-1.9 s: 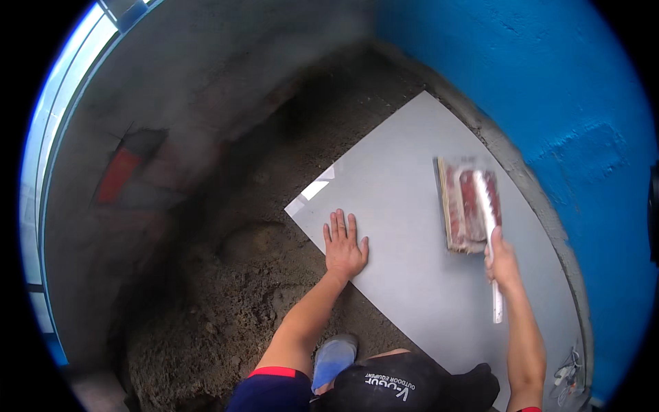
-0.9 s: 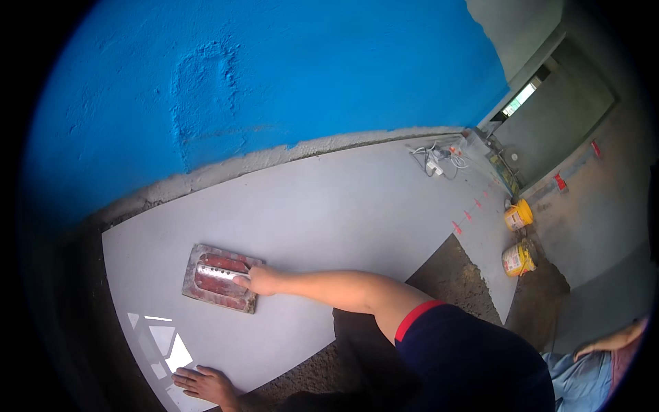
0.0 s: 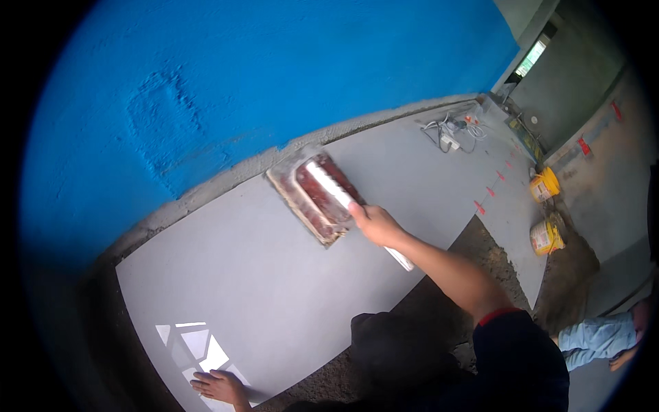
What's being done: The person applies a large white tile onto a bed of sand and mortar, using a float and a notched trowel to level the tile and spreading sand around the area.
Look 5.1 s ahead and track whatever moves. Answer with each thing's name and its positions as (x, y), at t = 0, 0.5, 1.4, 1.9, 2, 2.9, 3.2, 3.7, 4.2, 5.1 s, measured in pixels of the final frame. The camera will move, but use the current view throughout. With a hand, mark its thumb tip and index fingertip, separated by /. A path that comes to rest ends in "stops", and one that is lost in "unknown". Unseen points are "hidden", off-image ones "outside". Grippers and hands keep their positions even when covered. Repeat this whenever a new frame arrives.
red rubber tile float with white handle: (318, 195) (335, 227) (401, 157) (370, 226) (372, 228) (417, 251) (428, 221) (446, 228) (379, 226) (404, 232)
left hand: (209, 370)/(193, 375) (261, 319)/(236, 317) (302, 265)/(286, 243) (304, 260)/(292, 237) (305, 259)/(294, 236) (306, 256)/(293, 236) (290, 256)/(278, 237) (288, 256)/(275, 238) (289, 271)/(270, 267) (323, 279)/(299, 276)
right hand: (349, 209)/(357, 228) (359, 225)/(364, 241) (437, 165)/(428, 178) (406, 215)/(403, 225) (410, 218)/(406, 226) (462, 248)/(454, 255) (489, 229)/(475, 244) (492, 236)/(479, 244) (425, 227)/(414, 234) (468, 234)/(455, 243)

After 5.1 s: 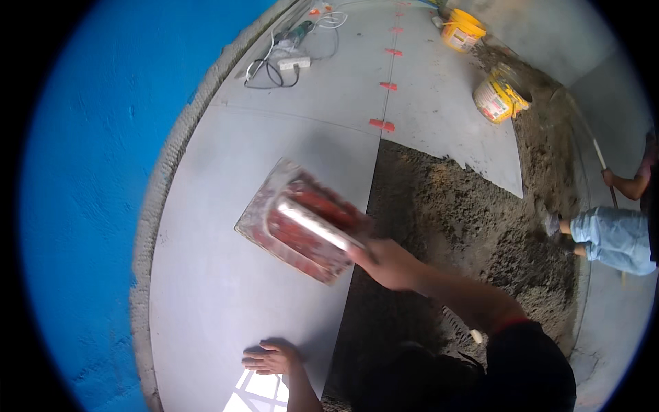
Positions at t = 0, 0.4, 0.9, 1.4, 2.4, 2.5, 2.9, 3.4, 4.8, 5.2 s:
red rubber tile float with white handle: (304, 221) (275, 212) (298, 194) (327, 221) (249, 262) (241, 263) (241, 270) stops
left hand: (261, 344)/(244, 355) (257, 337)/(240, 349) (257, 337)/(239, 350) (259, 333)/(241, 346) (262, 326)/(240, 339) (265, 324)/(240, 334) outside outside (560, 310)/(546, 314) (534, 319)/(523, 321)
right hand: (351, 251)/(349, 251) (289, 219)/(309, 233) (363, 238)/(358, 244) (359, 244)/(357, 247) (267, 272)/(285, 271) (257, 277)/(277, 276) (403, 381)/(410, 379) (553, 371)/(549, 373) (612, 194)/(609, 203) (608, 178)/(603, 184)

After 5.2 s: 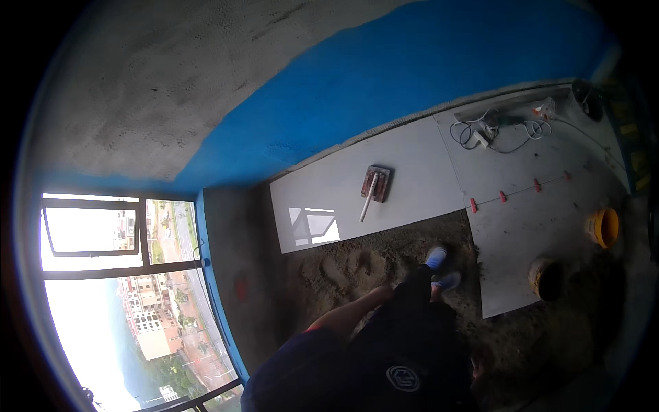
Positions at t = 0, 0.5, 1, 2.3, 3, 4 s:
left hand: (393, 297)/(393, 296) (385, 276)/(382, 271) (526, 224)/(543, 214) outside unknown
right hand: (480, 350)/(478, 349) (450, 362)/(451, 360) (461, 360)/(456, 362) (475, 347)/(469, 349) (513, 317)/(508, 322) (612, 285)/(613, 289)

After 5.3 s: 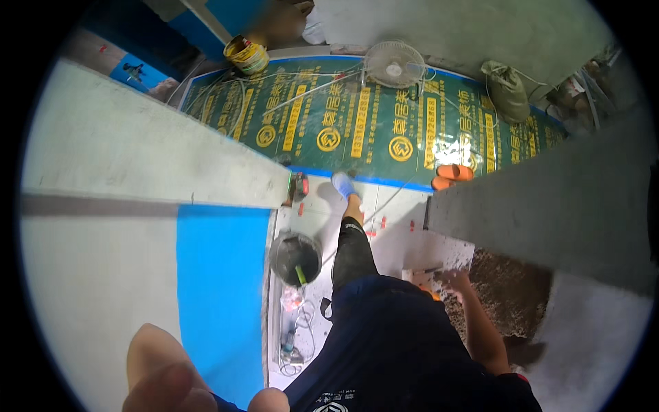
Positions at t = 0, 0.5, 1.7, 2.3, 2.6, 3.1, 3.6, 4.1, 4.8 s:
red and black laser level: (299, 186) (299, 186) (299, 186) (299, 186) (299, 186) (305, 185) (305, 185) (304, 189) (313, 180)
left hand: outside/(312, 397) outside (189, 67)/(147, 87) (366, 153)/(364, 166) (328, 116)/(329, 123) (325, 124)/(327, 129) (326, 121)/(327, 127) (324, 121)/(326, 126) (330, 129)/(337, 133)
right hand: (446, 274)/(443, 276) (442, 214)/(439, 218) (333, 76)/(339, 74) (308, 145)/(300, 156) (308, 178)/(306, 194) (308, 181)/(310, 189) (310, 180)/(310, 188) (310, 182)/(309, 191) (317, 175)/(304, 183)

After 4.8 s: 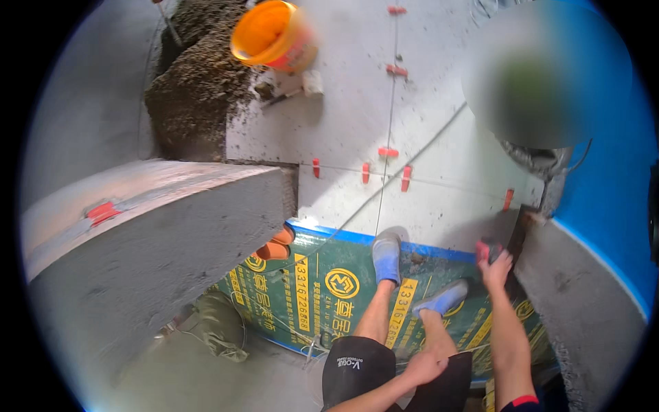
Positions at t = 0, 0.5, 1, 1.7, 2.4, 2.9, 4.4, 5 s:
red and black laser level: (490, 252) (423, 388) (543, 390) hidden hidden hidden hidden hidden
left hand: (446, 360)/(438, 346) (406, 399)/(408, 363) outside/(519, 344) unknown
right hand: (483, 262)/(504, 249) (437, 382)/(435, 368) outside/(549, 384) unknown

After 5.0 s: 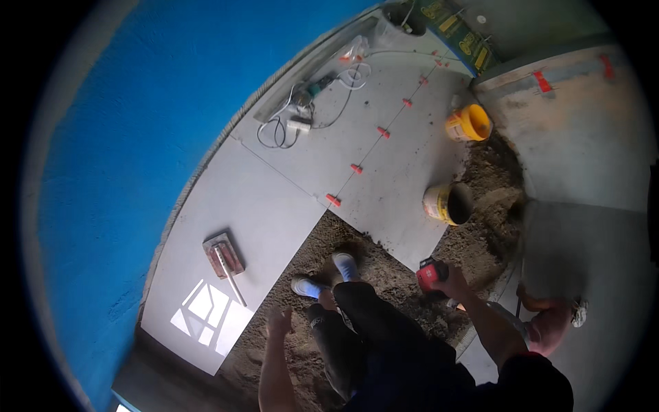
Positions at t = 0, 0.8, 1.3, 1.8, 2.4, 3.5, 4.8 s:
red and black laser level: (432, 278) (393, 248) (378, 204) (316, 166) (307, 159) (295, 156) (293, 155)
left hand: (291, 308)/(277, 304) (319, 163)/(302, 150) (359, 214)/(359, 198) (273, 196)/(264, 182) (274, 195)/(265, 182) (272, 192)/(260, 183) (272, 195)/(260, 190)
right hand: (433, 287)/(444, 267) (390, 253)/(399, 244) (374, 213)/(387, 196) (317, 172)/(325, 156) (306, 169)/(319, 155) (297, 169)/(306, 152) (308, 154)/(291, 142)

